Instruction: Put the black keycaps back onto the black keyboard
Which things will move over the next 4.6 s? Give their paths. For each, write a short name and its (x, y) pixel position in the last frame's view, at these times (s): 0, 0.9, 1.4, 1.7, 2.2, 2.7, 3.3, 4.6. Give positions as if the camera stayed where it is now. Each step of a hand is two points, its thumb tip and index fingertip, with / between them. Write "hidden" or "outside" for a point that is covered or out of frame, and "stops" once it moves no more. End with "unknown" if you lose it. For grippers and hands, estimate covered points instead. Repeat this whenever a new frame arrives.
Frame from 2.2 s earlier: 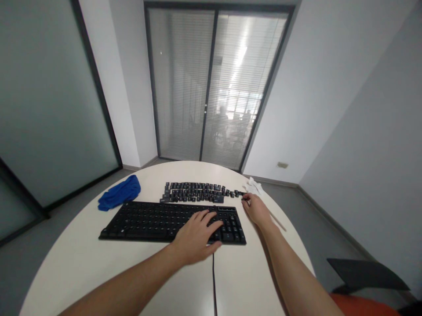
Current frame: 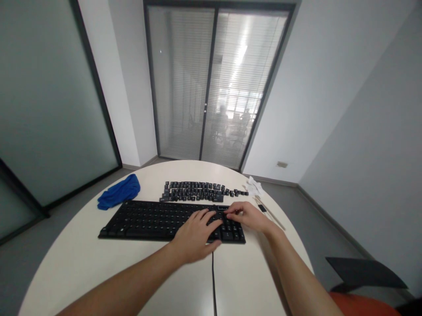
black keycap: (236, 194) (236, 194) (236, 194) (236, 194) (236, 194) (236, 194) (238, 196) (218, 211)
right hand: (227, 215)/(224, 215) (226, 214)/(224, 205) (225, 215)/(222, 206) (225, 216)/(222, 205) (227, 216)/(224, 206) (239, 201)/(240, 190) (239, 201)/(237, 196) (221, 212)/(220, 213)

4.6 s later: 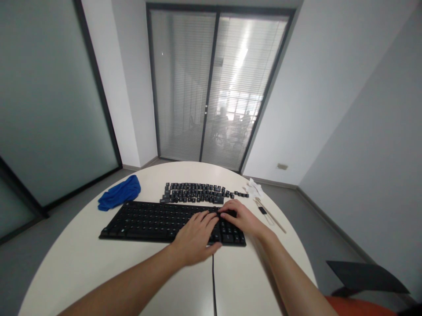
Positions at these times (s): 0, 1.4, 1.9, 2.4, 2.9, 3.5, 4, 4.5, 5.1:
right hand: (221, 214)/(220, 215) (224, 216)/(222, 215) (223, 214)/(222, 215) (223, 216)/(221, 215) (222, 217)/(221, 218) (224, 214)/(223, 207) (223, 216)/(223, 207) (223, 215)/(224, 207) (242, 205)/(248, 189)

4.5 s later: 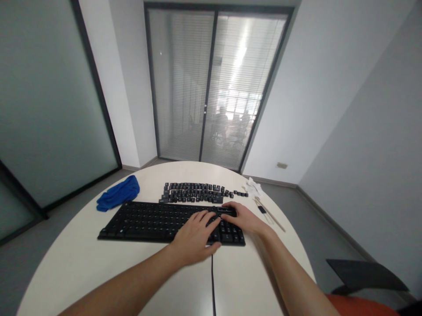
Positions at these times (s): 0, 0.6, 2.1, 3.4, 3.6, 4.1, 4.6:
black keycap: (246, 195) (246, 195) (235, 211) (233, 213) (233, 213) (233, 214) hidden
right hand: (222, 215)/(223, 206) (242, 204)/(247, 188) (235, 213)/(234, 213) (233, 210)/(229, 208) (232, 211)/(230, 208) (232, 213)/(230, 208) (245, 201)/(247, 188)

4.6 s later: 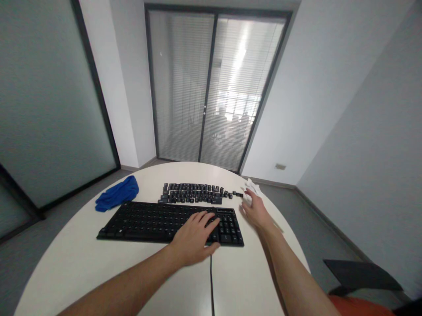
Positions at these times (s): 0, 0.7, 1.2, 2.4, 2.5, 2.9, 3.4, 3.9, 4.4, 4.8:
black keycap: (241, 195) (243, 199) (234, 204) (228, 212) stops
right hand: (243, 202)/(246, 189) (243, 204)/(242, 195) (233, 205)/(231, 201) (230, 213)/(226, 214) (230, 214)/(227, 214) (232, 215)/(226, 213) (230, 214)/(224, 214) (229, 209)/(228, 208) (226, 211)/(225, 211) (226, 212)/(225, 211)

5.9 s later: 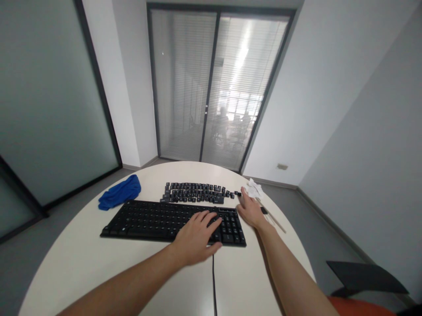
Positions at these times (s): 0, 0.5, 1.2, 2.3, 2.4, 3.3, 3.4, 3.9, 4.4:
black keycap: (239, 194) (239, 195) (239, 199) (226, 211) stops
right hand: (240, 205)/(242, 188) (240, 203)/(240, 194) (240, 200)/(237, 199) (227, 213)/(224, 214) stops

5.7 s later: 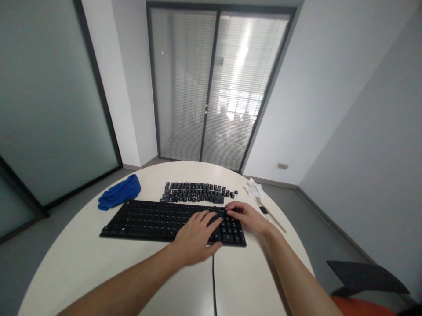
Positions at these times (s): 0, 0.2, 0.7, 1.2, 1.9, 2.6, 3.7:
right hand: (229, 212)/(227, 213) (228, 212)/(228, 214) (227, 212)/(227, 213) (228, 212)/(226, 211) (229, 219)/(227, 219) (228, 211)/(228, 214) (239, 203)/(237, 187)

